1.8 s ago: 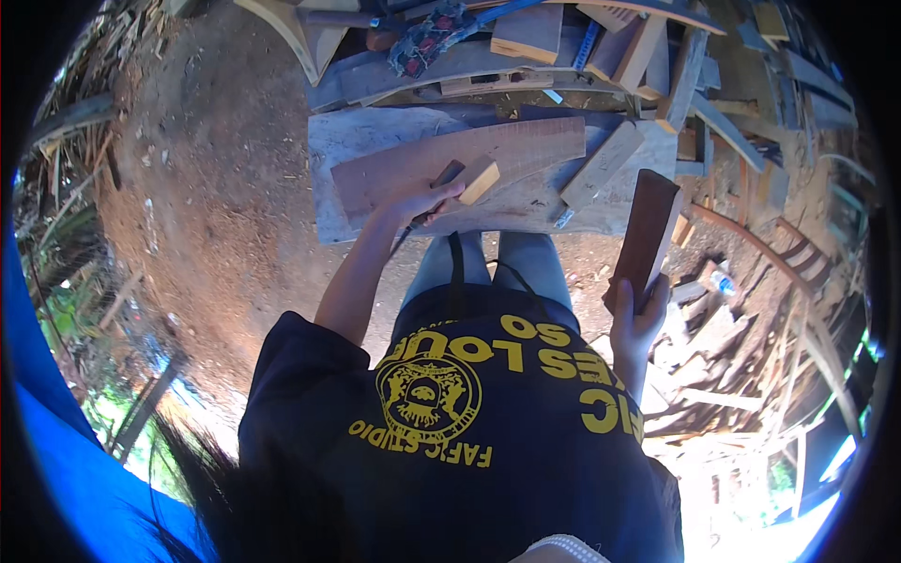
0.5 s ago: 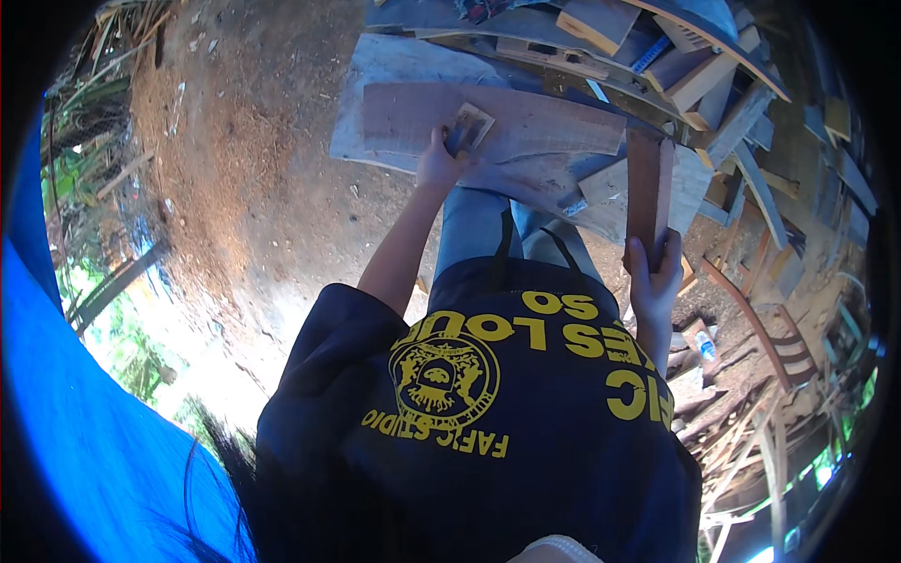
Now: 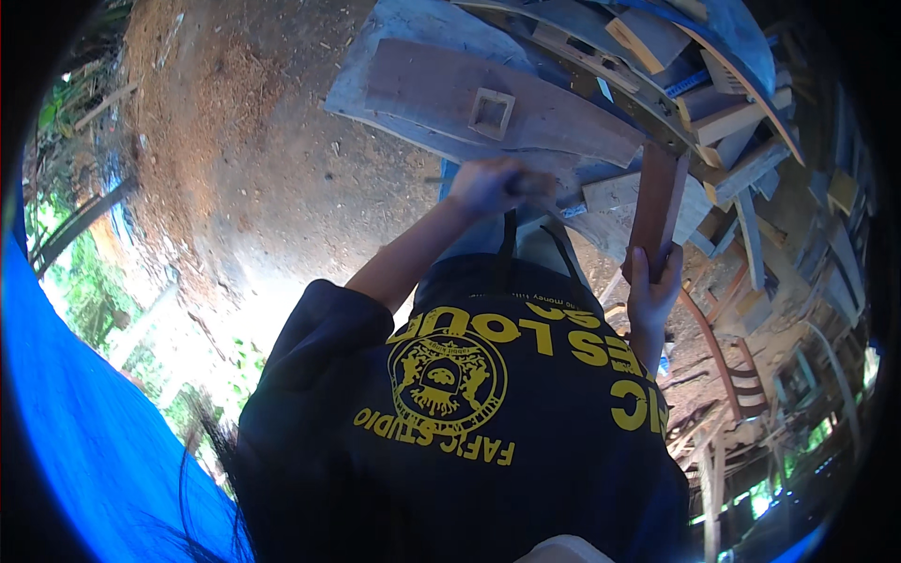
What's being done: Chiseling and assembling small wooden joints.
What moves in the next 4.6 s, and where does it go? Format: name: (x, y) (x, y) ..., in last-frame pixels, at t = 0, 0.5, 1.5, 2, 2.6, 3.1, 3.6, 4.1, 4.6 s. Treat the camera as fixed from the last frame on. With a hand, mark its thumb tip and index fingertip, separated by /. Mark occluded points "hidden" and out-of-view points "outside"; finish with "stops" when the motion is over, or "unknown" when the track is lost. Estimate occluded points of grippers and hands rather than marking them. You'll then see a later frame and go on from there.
wooden-handled chisel: (515, 184) (565, 201) (522, 182) (508, 180) (503, 172) (522, 173) (514, 166) (526, 171) (515, 171)
dark wooden mallet block: (656, 211) (661, 191) (626, 191) (589, 180) (611, 276) (692, 344) (575, 197) (649, 301) (636, 476)
left hand: (527, 191)/(519, 176) (589, 234)/(598, 219) (538, 231)/(547, 198) (517, 220)/(526, 191) (514, 206)/(514, 176) (524, 205)/(527, 175) (527, 199)/(530, 173) (542, 205)/(545, 178) (537, 217)/(544, 190)
right hand: (639, 247)/(653, 244) (640, 235)/(660, 222) (608, 224)/(628, 216) (580, 214)/(593, 210) (570, 282)/(572, 269) (578, 288)/(578, 258) (560, 254)/(580, 235) (555, 275)/(600, 268) (584, 322)/(570, 318)

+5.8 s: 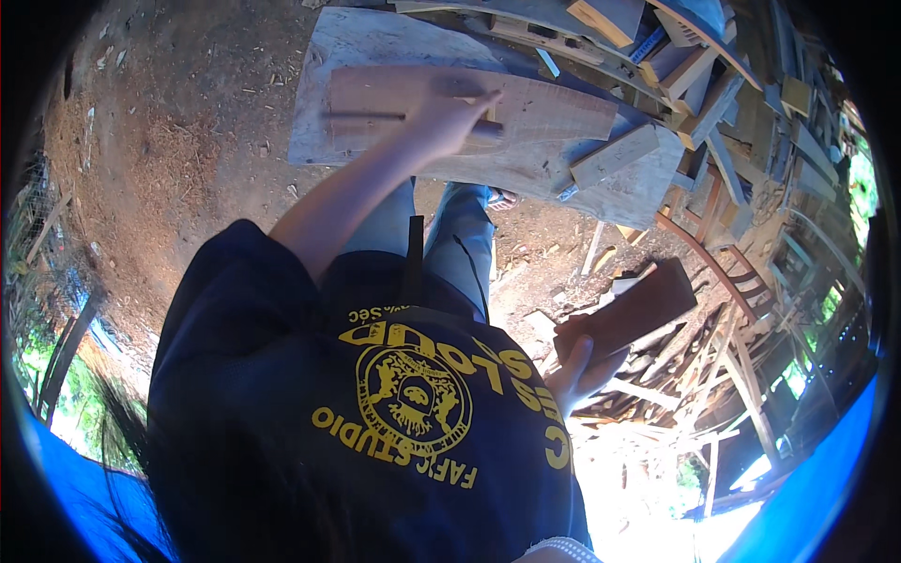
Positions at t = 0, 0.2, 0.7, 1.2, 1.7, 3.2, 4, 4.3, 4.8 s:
small square hollowed wooden block: (479, 103) (487, 118) (500, 126) (523, 125) stops
wooden-handled chisel: (420, 122) (418, 114) (457, 124) (473, 99) (571, 203) (578, 192) (574, 189) (590, 190) (581, 180)
dark wooden mallet block: (629, 311) (615, 299) (601, 284) (605, 279) (645, 299) (634, 277) (641, 249) (717, 323) (695, 308)
left hand: (460, 135)/(488, 103) (464, 127)/(482, 97) (488, 134)/(471, 106) (517, 111)/(527, 99) (606, 245)/(598, 235) (613, 233)/(614, 215) (602, 215)/(603, 200) (614, 222)/(624, 209) (613, 213)/(617, 197)
right hand: (584, 335)/(618, 327) (579, 329)/(600, 318) (569, 318)/(590, 312) (574, 315)/(591, 304) (614, 323)/(636, 313) (605, 309)/(634, 298) (610, 275)/(631, 273) (691, 328)/(706, 321) (668, 320)/(681, 313)

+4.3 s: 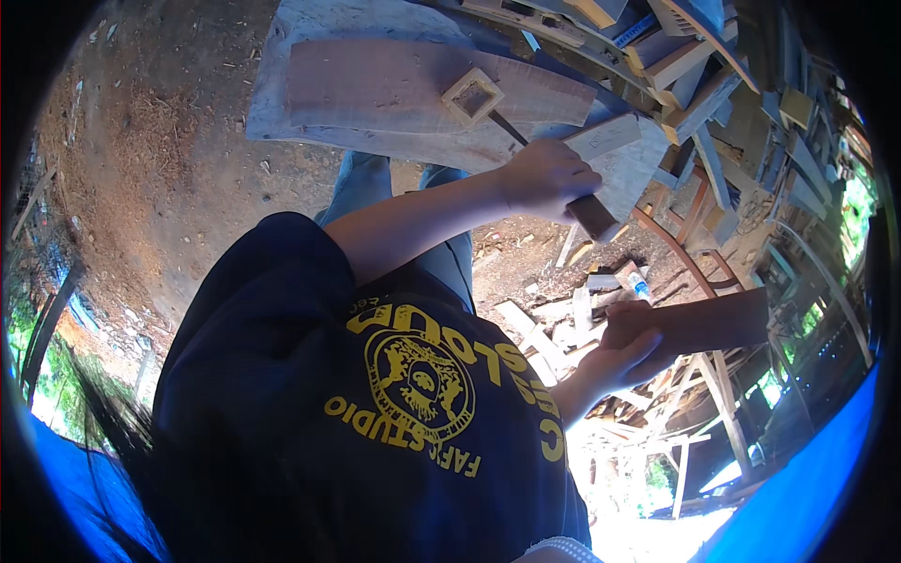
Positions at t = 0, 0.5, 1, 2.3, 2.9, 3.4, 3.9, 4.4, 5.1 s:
dark wooden mallet block: (690, 325) (665, 307) (664, 297) (683, 307) (697, 336) (700, 338) (695, 335) (632, 237) (709, 330)
left hand: (576, 207)/(586, 192) (575, 197)/(579, 178) (576, 201)/(582, 183) (583, 206)/(587, 189) (577, 204)/(581, 186) (594, 199)/(591, 179) (592, 200)/(592, 178) (588, 191)/(587, 173) (592, 196)/(597, 181)
right hand: (658, 329)/(678, 322) (633, 317)/(650, 310) (628, 307)/(658, 306) (659, 320)/(668, 307) (662, 341)/(683, 326) (662, 346)/(692, 328) (662, 344)/(684, 325) (591, 263)/(607, 262) (677, 336)/(702, 320)

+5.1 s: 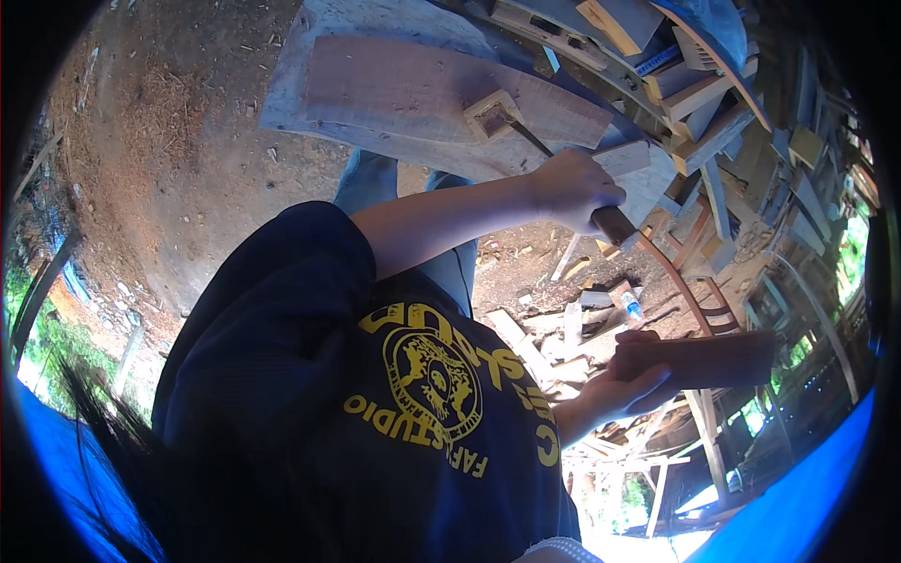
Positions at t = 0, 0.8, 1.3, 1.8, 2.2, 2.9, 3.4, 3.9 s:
small square hollowed wooden block: (493, 117) (493, 117) (493, 117) (493, 117) (493, 117) (493, 117) (509, 106) (497, 99)
wooden-handled chisel: (572, 182) (573, 184) (574, 181) (572, 183) (566, 181) (512, 215) (487, 90) (486, 75)
dark wooden mallet block: (698, 362) (692, 349) (721, 409) (687, 412) (652, 291) (611, 301) (579, 286) (559, 294)
left hand: (599, 222)/(606, 208) (605, 225)/(607, 210) (602, 221)/(608, 205) (597, 221)/(602, 207) (588, 220)/(596, 210) (511, 257)/(524, 258) (504, 113)/(504, 77) (496, 102)/(494, 63)
right hand: (668, 366)/(692, 351) (663, 356)/(684, 333) (695, 411)/(694, 370) (666, 396)/(669, 354) (621, 303)/(637, 301) (593, 311)/(588, 301) (564, 297)/(557, 291) (542, 304)/(541, 297)

